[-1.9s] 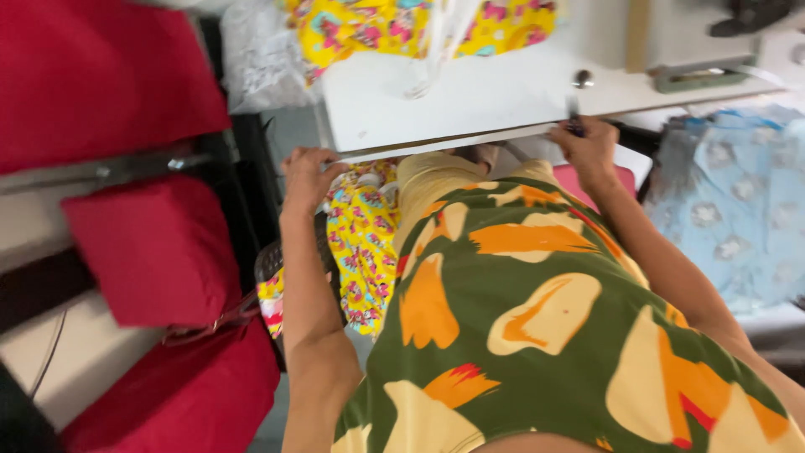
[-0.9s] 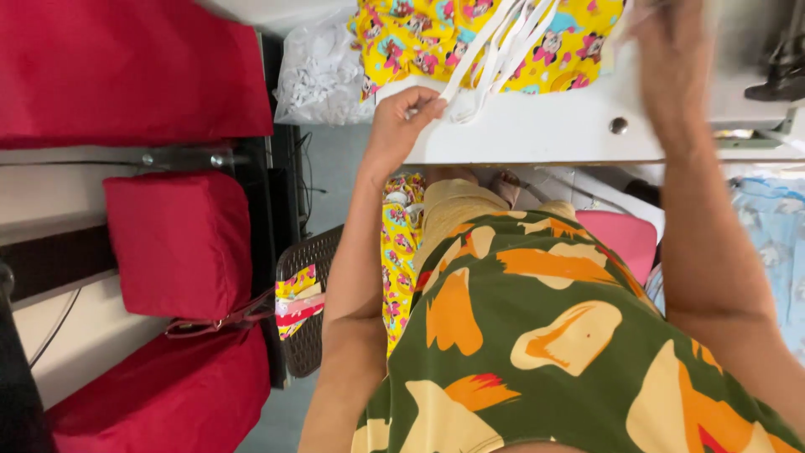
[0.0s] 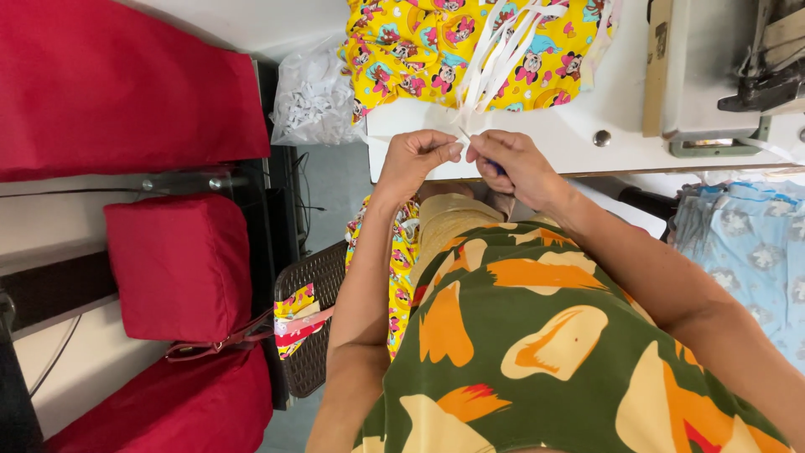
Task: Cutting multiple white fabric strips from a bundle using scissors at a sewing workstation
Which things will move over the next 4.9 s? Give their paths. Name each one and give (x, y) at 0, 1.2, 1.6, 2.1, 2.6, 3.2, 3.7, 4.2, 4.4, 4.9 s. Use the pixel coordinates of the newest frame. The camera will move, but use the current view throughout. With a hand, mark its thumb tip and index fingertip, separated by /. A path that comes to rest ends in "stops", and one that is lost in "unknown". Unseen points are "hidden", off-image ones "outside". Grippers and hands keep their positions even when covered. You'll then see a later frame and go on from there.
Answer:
dark blue thread snips: (491, 161) (595, 169) (585, 171) (586, 169) (545, 113) (482, 151) (473, 145) (674, 184) (652, 156) (590, 167)
long white fabric strip: (462, 136) (478, 179) (467, 182) (467, 182) (463, 92) (455, 125) (446, 127) (538, 217) (491, 183) (478, 181)
left hand: (461, 149)/(461, 141) (385, 193)/(378, 189) (370, 189)/(369, 194) (366, 186)/(365, 193) (447, 122)/(453, 118) (453, 137)/(450, 123) (451, 142)/(440, 123) (460, 229)/(464, 227) (400, 204)/(395, 207) (396, 197)/(388, 193)
right hand: (473, 145)/(471, 156) (572, 175)/(581, 175) (561, 181)/(573, 183) (563, 180)/(576, 180) (541, 86)/(539, 70) (475, 138)/(469, 153) (464, 133)/(464, 154) (615, 208)/(620, 206) (620, 173)/(630, 170) (568, 177)/(577, 177)

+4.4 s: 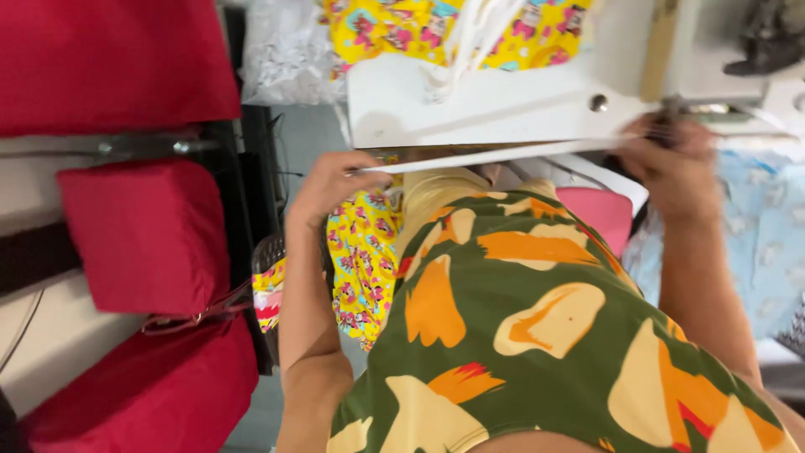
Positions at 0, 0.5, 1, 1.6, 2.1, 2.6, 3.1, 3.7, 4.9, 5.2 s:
dark blue thread snips: (662, 128) (588, 138) (588, 139) (585, 142) (536, 140) (471, 138) (468, 134) (564, 202) (587, 138) (583, 141)
long white fabric strip: (488, 156) (471, 151) (462, 152) (461, 155) (451, 26) (438, 96) (434, 111) (488, 208) (462, 152) (456, 153)
left hand: (390, 178)/(384, 181) (382, 168)/(374, 163) (366, 164)/(359, 159) (352, 159)/(350, 167) (389, 102)/(392, 103) (431, 115)/(430, 102) (434, 116)/(431, 103) (479, 220)/(490, 213) (371, 167)/(360, 162) (354, 160)/(349, 163)
right hand: (627, 147)/(637, 144) (565, 148)/(574, 149) (564, 149)/(572, 150) (561, 151)/(568, 155) outside/(682, 3) (459, 118)/(451, 139) (444, 112)/(446, 134) (521, 204)/(514, 206) (563, 147)/(571, 148) (558, 151)/(564, 154)

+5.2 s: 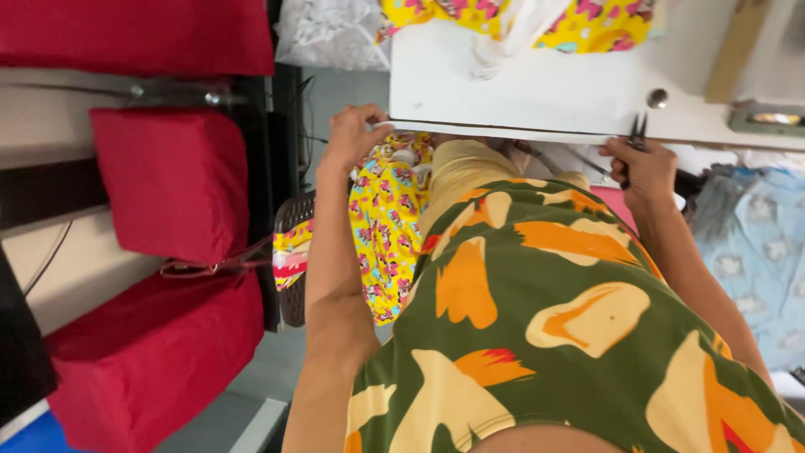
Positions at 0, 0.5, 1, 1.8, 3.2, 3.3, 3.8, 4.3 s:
dark blue thread snips: (636, 135) (635, 136) (637, 49) (529, 107) (643, 136) (641, 134) (632, 139) (632, 141)
long white fabric strip: (498, 132) (497, 135) (502, 10) (497, 79) (515, 132) (515, 133) (495, 136) (498, 136)
left hand: (391, 127)/(386, 129) (385, 123)/(382, 130) (466, 62)/(469, 63) (493, 87)/(491, 77) (420, 132)/(415, 130) (419, 132)/(410, 131) (396, 134)/(390, 127) (387, 128)/(385, 132)
right hand: (607, 142)/(613, 146) (606, 143)/(614, 147) (639, 20)/(638, 3) (511, 80)/(509, 102) (615, 141)/(625, 144) (615, 141)/(625, 145) (604, 143)/(609, 146) (605, 147)/(612, 152)

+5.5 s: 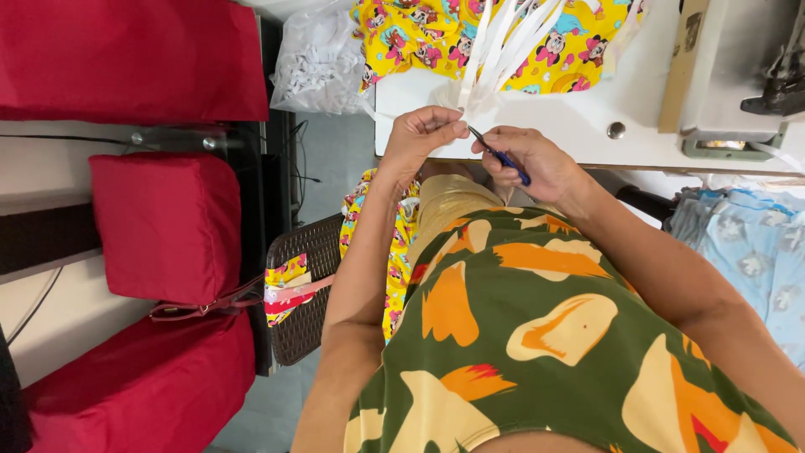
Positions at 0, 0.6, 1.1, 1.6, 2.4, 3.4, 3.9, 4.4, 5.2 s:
dark blue thread snips: (497, 154) (491, 145) (499, 132) (550, 149) (606, 167) (626, 126) (507, 152) (495, 150) (490, 149)
long white fabric strip: (464, 106) (462, 117) (470, 134) (592, 249) (482, 167) (485, 144) (459, 109) (460, 116) (465, 136)
left hand: (464, 129)/(462, 116) (466, 133)/(452, 118) (470, 137)/(458, 121) (445, 231)/(454, 219) (397, 174)/(387, 169) (381, 144)/(377, 154) (452, 120)/(452, 112) (457, 129)/(454, 119) (464, 143)/(458, 131)
right hand: (487, 138)/(479, 146) (476, 130)/(473, 139) (470, 151)/(478, 130) (741, 210)/(725, 199) (580, 169)/(588, 171) (597, 130)/(611, 130) (498, 136)/(495, 135) (481, 134)/(477, 154) (474, 136)/(475, 159)

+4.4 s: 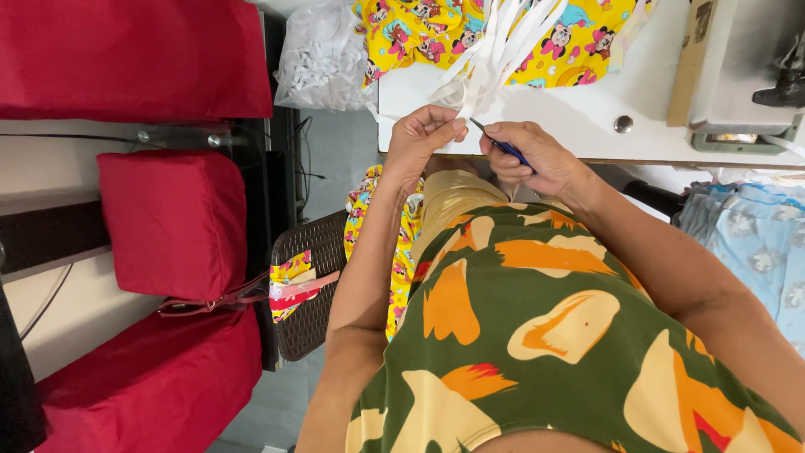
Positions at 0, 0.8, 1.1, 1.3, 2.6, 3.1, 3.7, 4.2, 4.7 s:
dark blue thread snips: (502, 145) (496, 144) (502, 142) (533, 171) (606, 161) (604, 157) (519, 119) (489, 142) (497, 134)
long white fabric strip: (465, 111) (471, 131) (482, 157) (500, 187) (486, 160) (481, 161) (455, 94) (462, 115) (471, 135)
left hand: (463, 124)/(459, 114) (470, 138)/(464, 126) (482, 171)/(476, 144) (496, 197)/(494, 176) (381, 159)/(379, 155) (378, 157)/(375, 163) (445, 117)/(444, 110) (459, 123)/(459, 117) (474, 155)/(467, 127)
right hand: (487, 128)/(484, 149) (480, 130)/(481, 154) (486, 159)/(487, 158) (520, 198)/(520, 188) (587, 167)/(595, 164) (586, 170)/(589, 168) (515, 88)/(508, 99) (470, 121)/(467, 144) (476, 152)/(481, 138)

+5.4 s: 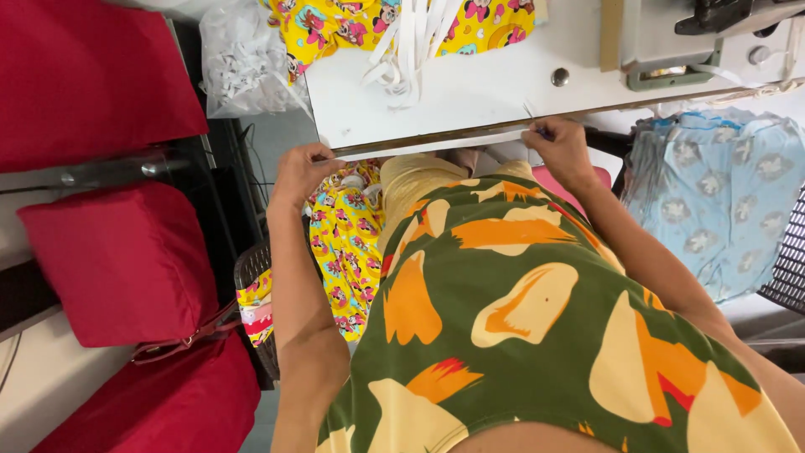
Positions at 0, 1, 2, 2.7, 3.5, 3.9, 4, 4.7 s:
dark blue thread snips: (538, 125) (540, 120) (410, 139) (423, 125) (551, 117) (550, 116) (547, 116) (552, 92)
long white fabric strip: (434, 146) (421, 145) (375, 111) (397, 133) (431, 143) (430, 139) (426, 142) (422, 133)
left hand: (345, 170)/(339, 162) (314, 163)/(313, 171) (374, 122)/(374, 116) (400, 146)/(392, 124) (340, 168)/(333, 161) (333, 161)/(327, 153) (327, 162)/(321, 153) (315, 153)/(317, 157)
right hand: (522, 139)/(527, 137) (521, 129)/(527, 137) (389, 119)/(390, 140) (403, 152)/(408, 133) (528, 125)/(537, 128) (529, 126)/(537, 126) (526, 129)/(534, 128) (532, 105)/(539, 105)

